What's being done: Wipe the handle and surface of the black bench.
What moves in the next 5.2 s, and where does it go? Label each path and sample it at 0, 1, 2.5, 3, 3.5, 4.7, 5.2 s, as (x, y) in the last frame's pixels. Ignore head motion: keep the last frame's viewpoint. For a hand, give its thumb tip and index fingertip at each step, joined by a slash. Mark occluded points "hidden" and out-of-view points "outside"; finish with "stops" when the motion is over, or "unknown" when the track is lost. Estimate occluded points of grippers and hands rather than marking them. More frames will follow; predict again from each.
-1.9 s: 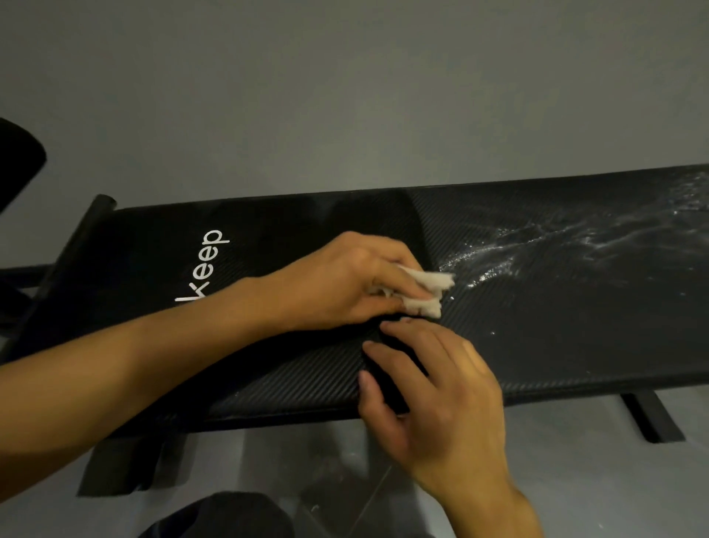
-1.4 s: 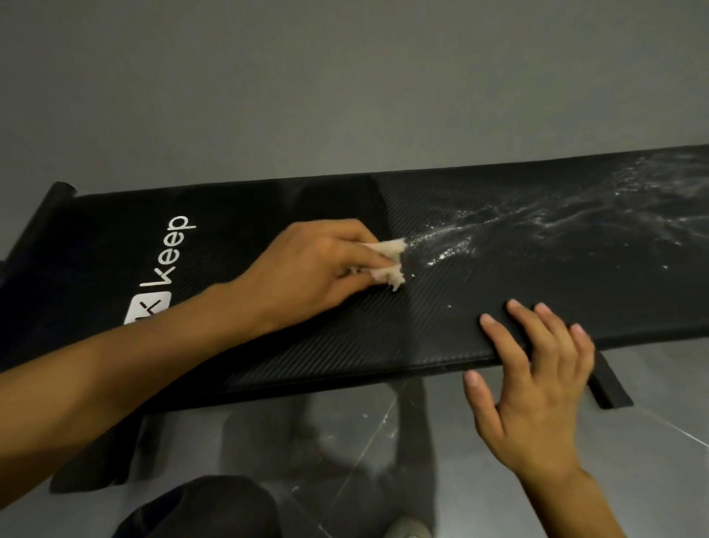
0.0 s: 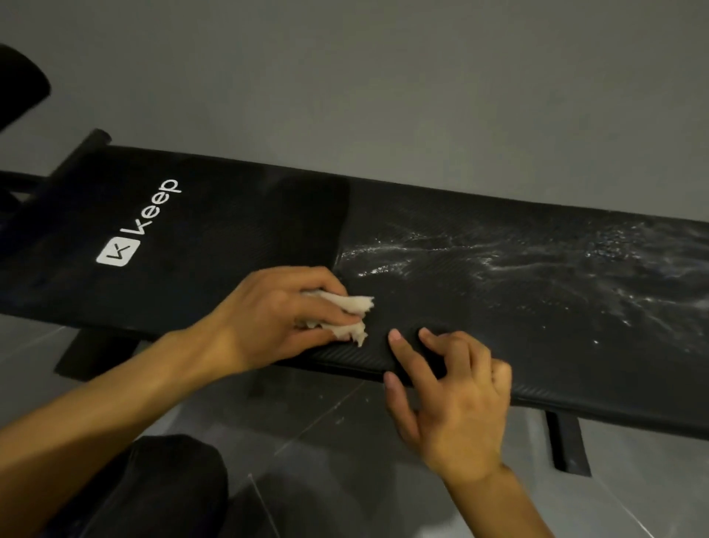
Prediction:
crumpled white wet wipe: (343, 315) (351, 272) (388, 243) (395, 194) (396, 179) (407, 280) (418, 307)
left hand: (344, 328)/(356, 312) (344, 293)/(363, 271) (380, 258)/(398, 244) (401, 205)/(405, 193) (398, 189)/(396, 184) (395, 299)/(412, 283) (414, 320)/(410, 309)
right hand: (389, 363)/(397, 329) (389, 361)/(397, 332) (387, 363)/(394, 331) (385, 363)/(392, 332) (386, 364)/(392, 333) (386, 364)/(417, 350) (385, 362)/(411, 336)

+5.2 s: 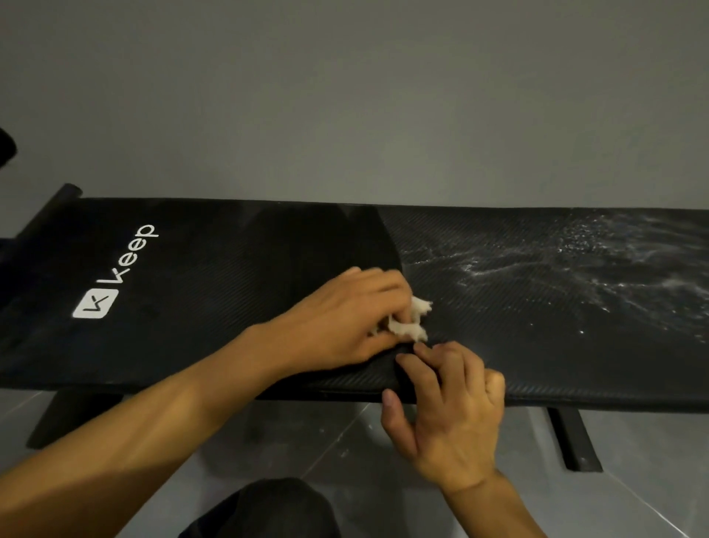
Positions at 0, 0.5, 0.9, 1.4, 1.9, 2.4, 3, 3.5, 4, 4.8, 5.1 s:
crumpled white wet wipe: (409, 321) (401, 250) (396, 221) (419, 244) (444, 256) (439, 219) (450, 217) (489, 258) (491, 248) (495, 234) (496, 226)
left hand: (407, 334)/(402, 323) (403, 265)/(408, 255) (400, 231)/(405, 225) (423, 258)/(434, 248) (443, 265)/(455, 259) (444, 226)/(451, 225) (451, 228)/(459, 221) (480, 265)/(495, 260) (490, 260)/(501, 254) (496, 247)/(507, 240) (498, 235)/(509, 227)

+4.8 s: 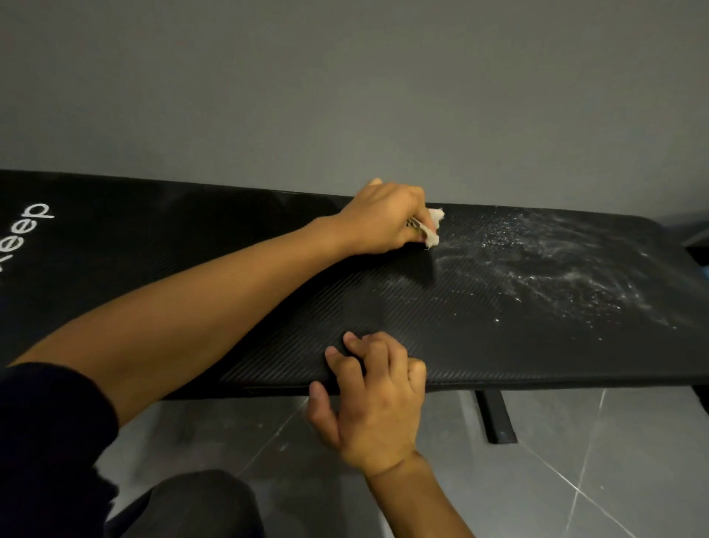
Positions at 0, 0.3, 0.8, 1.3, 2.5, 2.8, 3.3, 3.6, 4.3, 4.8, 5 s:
crumpled white wet wipe: (428, 227) (429, 220) (390, 215) (365, 219) (351, 292) (347, 335) (359, 291) (367, 328) (397, 262) (401, 288) (384, 242)
left hand: (428, 240)/(438, 233) (431, 229)/(441, 221) (384, 227)/(396, 226) (363, 233)/(381, 228) (359, 309)/(357, 291) (360, 349)/(371, 321) (380, 305)/(380, 287) (373, 341)/(383, 317) (405, 273)/(412, 258) (409, 300)/(417, 287) (397, 255)/(398, 240)
right hand: (312, 373)/(334, 345) (311, 374)/(333, 345) (311, 375)/(332, 344) (312, 372)/(334, 344) (323, 386)/(339, 349) (401, 379)/(410, 332) (399, 374)/(412, 332) stops

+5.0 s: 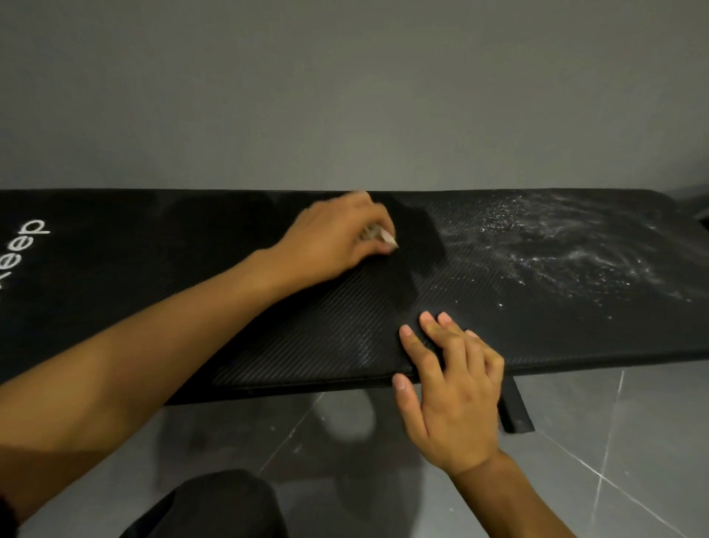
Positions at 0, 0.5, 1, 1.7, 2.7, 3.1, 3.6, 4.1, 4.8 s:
crumpled white wet wipe: (379, 234) (371, 231) (418, 204) (431, 207) (403, 271) (411, 318) (437, 355) (432, 257) (453, 285)
left hand: (393, 246)/(393, 231) (384, 243)/(378, 230) (429, 219)/(427, 211) (447, 220)/(440, 214) (420, 286)/(420, 276) (429, 331)/(427, 317) (447, 367)/(450, 354) (450, 266)/(444, 257) (464, 298)/(465, 286)
right hand: (398, 366)/(408, 324) (401, 363)/(409, 323) (402, 361)/(408, 321) (400, 362)/(406, 322) (404, 376)/(409, 332) (466, 372)/(464, 327) (464, 368)/(463, 328) (464, 369)/(463, 328) (458, 369)/(461, 330)

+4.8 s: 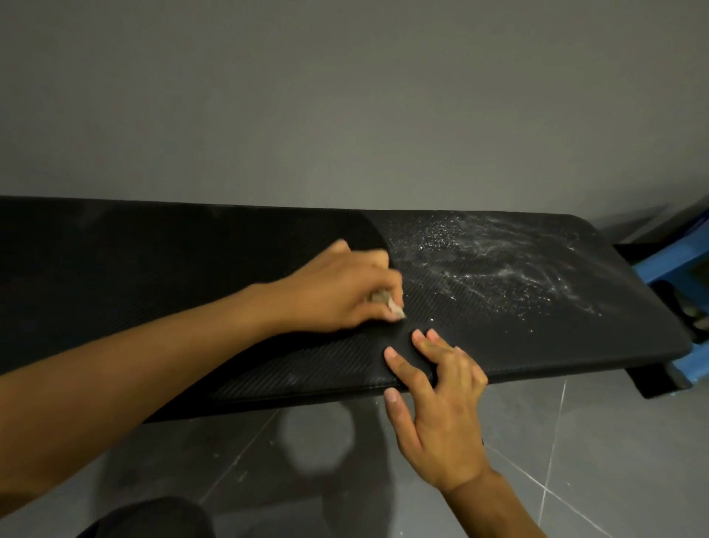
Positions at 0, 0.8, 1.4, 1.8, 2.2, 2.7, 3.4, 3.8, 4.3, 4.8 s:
crumpled white wet wipe: (387, 302) (397, 254) (389, 292) (387, 292) (420, 349) (440, 341) (427, 293) (420, 273) (408, 254) (392, 205)
left hand: (396, 314)/(398, 302) (406, 264)/(405, 256) (402, 302)/(404, 292) (403, 303)/(402, 290) (437, 358)/(435, 345) (457, 346)/(453, 338) (445, 303)/(441, 297) (435, 282)/(428, 279) (424, 262)/(417, 257) (407, 217)/(402, 211)
right hand: (390, 385)/(392, 345) (393, 380)/(392, 345) (392, 384)/(391, 343) (467, 374)/(461, 338) (468, 380)/(455, 346) (463, 376)/(459, 347) (466, 373)/(459, 344) (462, 375)/(455, 345) (462, 373)/(457, 343) (458, 377)/(458, 344)

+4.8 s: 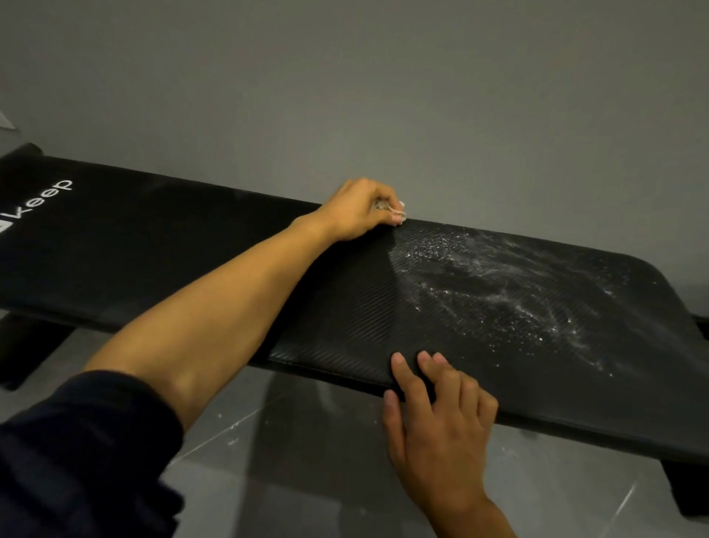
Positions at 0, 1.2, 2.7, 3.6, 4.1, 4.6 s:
crumpled white wet wipe: (389, 209) (391, 287) (395, 323) (407, 293) (398, 249) (405, 232)
left hand: (401, 222)/(400, 217) (403, 301)/(409, 295) (411, 336)/(412, 326) (423, 304)/(423, 297) (420, 262)/(416, 256) (418, 240)/(414, 236)

